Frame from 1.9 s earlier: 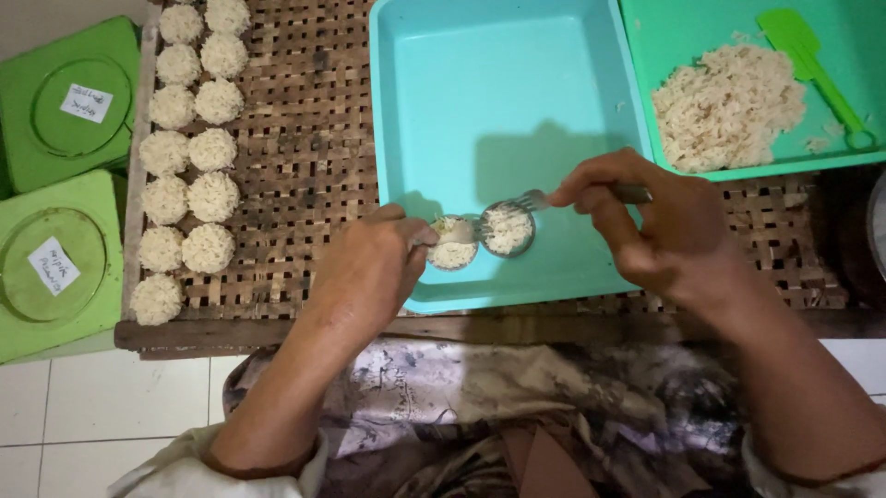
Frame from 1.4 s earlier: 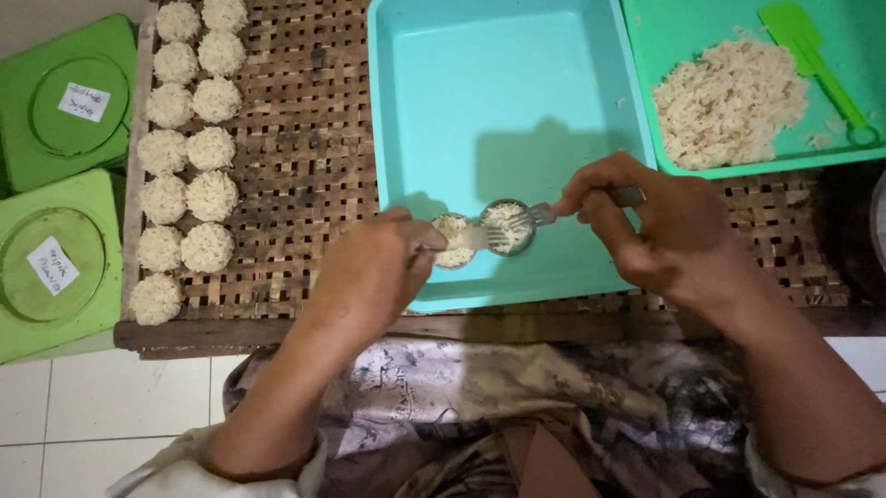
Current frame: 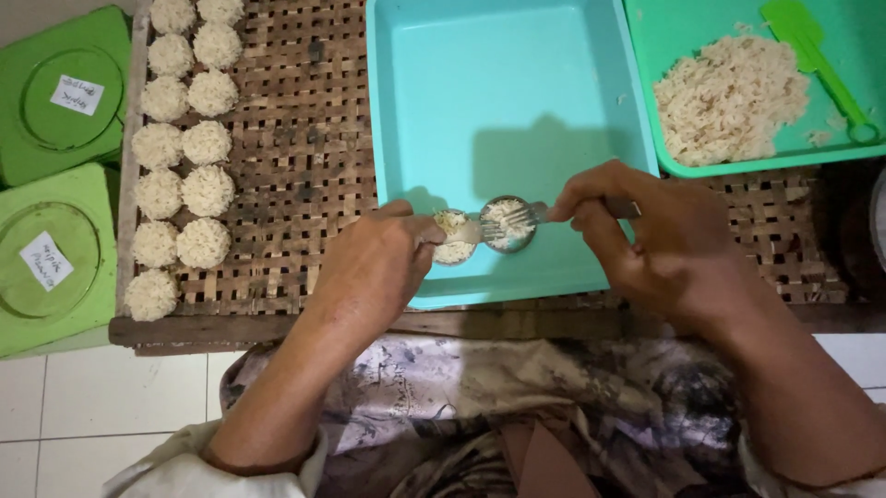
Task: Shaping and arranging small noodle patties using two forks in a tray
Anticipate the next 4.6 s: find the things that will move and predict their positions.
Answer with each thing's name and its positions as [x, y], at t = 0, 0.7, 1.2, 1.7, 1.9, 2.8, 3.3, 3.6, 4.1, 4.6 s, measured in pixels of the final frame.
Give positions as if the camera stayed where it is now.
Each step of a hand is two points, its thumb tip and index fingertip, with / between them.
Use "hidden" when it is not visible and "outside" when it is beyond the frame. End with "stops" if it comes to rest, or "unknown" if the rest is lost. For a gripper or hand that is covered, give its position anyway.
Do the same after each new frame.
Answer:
metal fork: [438, 235] [455, 231] [451, 229] [434, 237] [434, 236] [436, 233] [438, 232] [438, 234] [438, 233] [448, 238]
metal fork: [561, 213] [576, 201] [570, 207] [561, 211] [558, 216] [558, 218] [561, 219] [561, 220] [573, 195] [570, 201]
right hand: [581, 209]/[566, 212] [597, 213]/[572, 210] [592, 209]/[578, 206] [583, 212]/[573, 202] [574, 213]/[559, 209] [575, 217]/[560, 213] [575, 212]/[561, 221] [574, 215]/[563, 214] [587, 193]/[573, 191] [593, 199]/[572, 200]

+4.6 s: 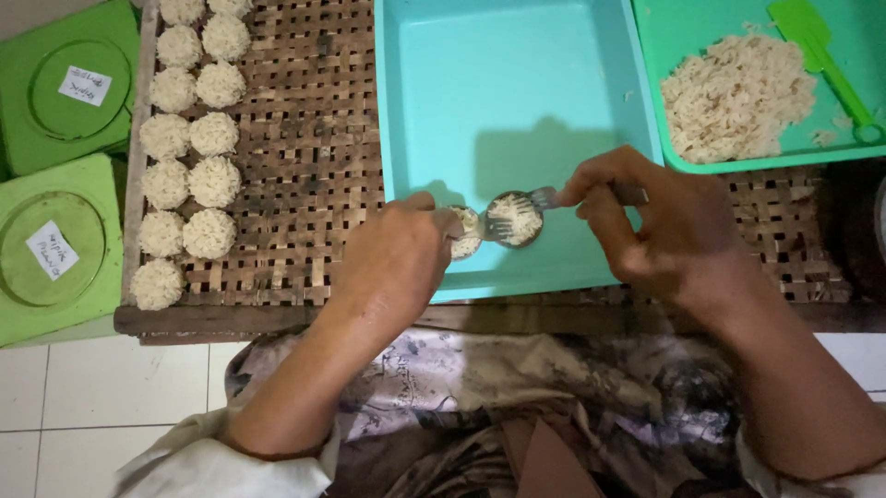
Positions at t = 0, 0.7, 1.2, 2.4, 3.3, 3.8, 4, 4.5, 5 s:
metal fork: [574, 196] [567, 197] [564, 198] [552, 213] [570, 212] [571, 210] [576, 215] [570, 201] [578, 196]
left hand: [430, 232]/[449, 226] [430, 230]/[446, 227] [426, 227]/[432, 219] [415, 233]/[430, 226] [416, 235]/[440, 225] [431, 235]/[445, 236] [433, 247]/[444, 236] [429, 245]/[444, 238] [423, 227]/[433, 226]
right hand: [597, 195]/[577, 195] [583, 190]/[569, 184] [584, 202]/[570, 198] [565, 211]/[552, 206] [596, 203]/[588, 196] [592, 210]/[589, 203] [595, 202]/[590, 201] [590, 198]/[581, 191] [600, 200]/[580, 195]

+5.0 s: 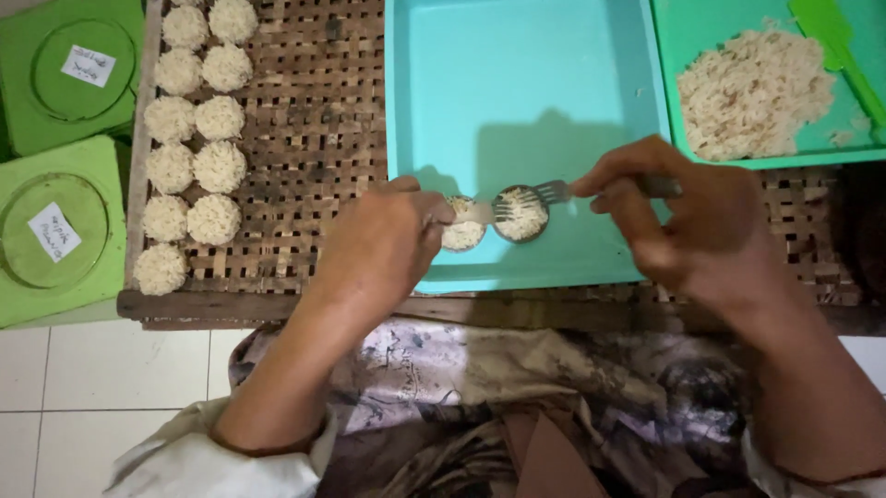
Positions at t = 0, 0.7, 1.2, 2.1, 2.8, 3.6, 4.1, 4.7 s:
metal fork: [450, 216] [446, 219] [446, 219] [498, 198] [523, 164] [527, 174] [529, 182] [535, 184]
metal fork: [591, 188] [579, 200] [581, 201] [544, 194] [488, 184] [490, 188] [492, 195] [496, 197]
left hand: [431, 217]/[441, 216] [415, 223]/[437, 218] [421, 221]/[439, 217] [495, 218]/[505, 202] [490, 196]/[507, 202] [491, 205]/[505, 209] [499, 212]/[507, 219] [506, 210]/[508, 227]
right hand: [614, 193]/[594, 187] [597, 202]/[582, 198] [597, 199]/[589, 194] [555, 209]/[554, 216] outside/[863, 132] outside outside outside

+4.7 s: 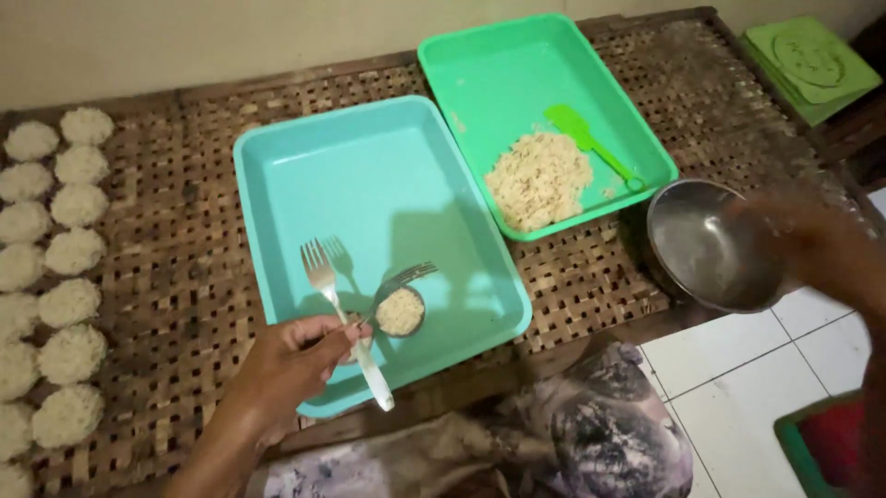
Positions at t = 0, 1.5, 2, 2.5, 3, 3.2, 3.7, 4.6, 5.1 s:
metal fork: [377, 302] [368, 303] [296, 272] [230, 278] [260, 272] [271, 278] [285, 280] [286, 286] [293, 286]
metal fork: [346, 322] [344, 320] [280, 298] [214, 305] [245, 302] [251, 301] [263, 301] [265, 303] [277, 304]
small clump of noodles: hidden [573, 172] [545, 157] [337, 352] hidden hidden hidden hidden hidden
left hand: [357, 331]/[365, 344] [356, 325]/[356, 351] [289, 303]/[280, 333] [218, 303]/[227, 323] [246, 300]/[253, 321] [262, 304]/[264, 321] [280, 310]/[277, 326] [278, 312]/[272, 335] [290, 310]/[278, 345]
right hand: [757, 258]/[738, 213] [570, 175]/[578, 161] [561, 166]/[542, 147] [338, 372]/[337, 356] [345, 324]/[335, 327] [407, 232]/[393, 218] [556, 135]/[567, 152] [548, 164]/[549, 156] [564, 138]/[556, 139]

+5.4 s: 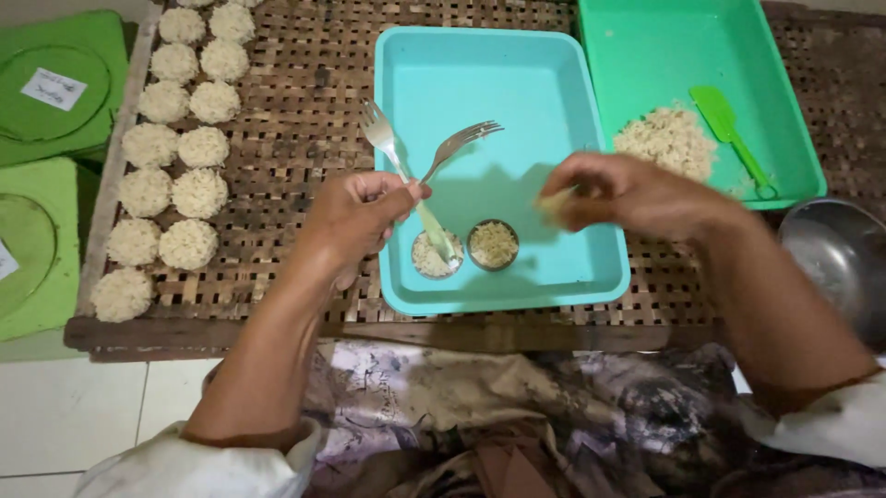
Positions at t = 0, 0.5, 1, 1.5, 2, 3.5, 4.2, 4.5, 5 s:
metal fork: [431, 172] [432, 178] [433, 179] [485, 170] [424, 241] [411, 256] [429, 251] [432, 249] [411, 236]
metal fork: [411, 185] [410, 188] [410, 193] [461, 179] [617, 175] [539, 213] [555, 211] [547, 216] [553, 202]
small clump of noodles: [555, 206] [487, 240] [483, 243] hidden hidden hidden hidden hidden hidden
left hand: [416, 188]/[408, 216] [411, 198]/[408, 219] [415, 200]/[413, 219] [469, 196]/[466, 196] [408, 249]/[416, 240] [403, 269]/[404, 261] [419, 255]/[419, 251] [417, 260]/[423, 257] [400, 252]/[412, 244]
right hand: [564, 219]/[545, 196] [503, 232]/[484, 234] [499, 234]/[489, 222] [520, 196]/[500, 205] [658, 152]/[670, 160] [554, 200]/[543, 203] [566, 201]/[561, 196] [552, 212]/[546, 201] [565, 186]/[547, 200]

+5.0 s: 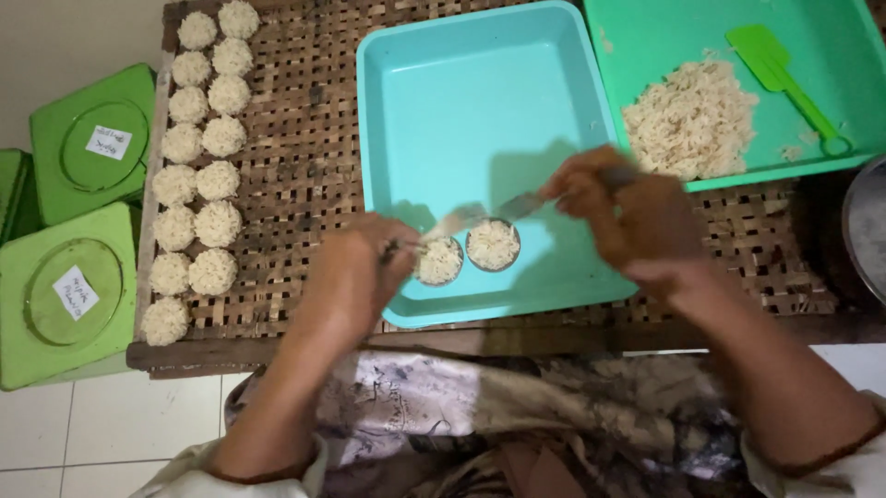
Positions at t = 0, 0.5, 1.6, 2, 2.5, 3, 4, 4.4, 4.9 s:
metal fork: [561, 192] [547, 187] [557, 196] [544, 205] [553, 197] [564, 199] [541, 205] [540, 206] [530, 211]
right hand: [572, 174]/[555, 190] [559, 155]/[534, 178] [564, 176]/[549, 187] [549, 199]/[541, 195] [564, 187]/[554, 186] [571, 189]/[562, 187] [544, 206]/[534, 205] [547, 216]/[533, 206] [535, 215]/[523, 209]

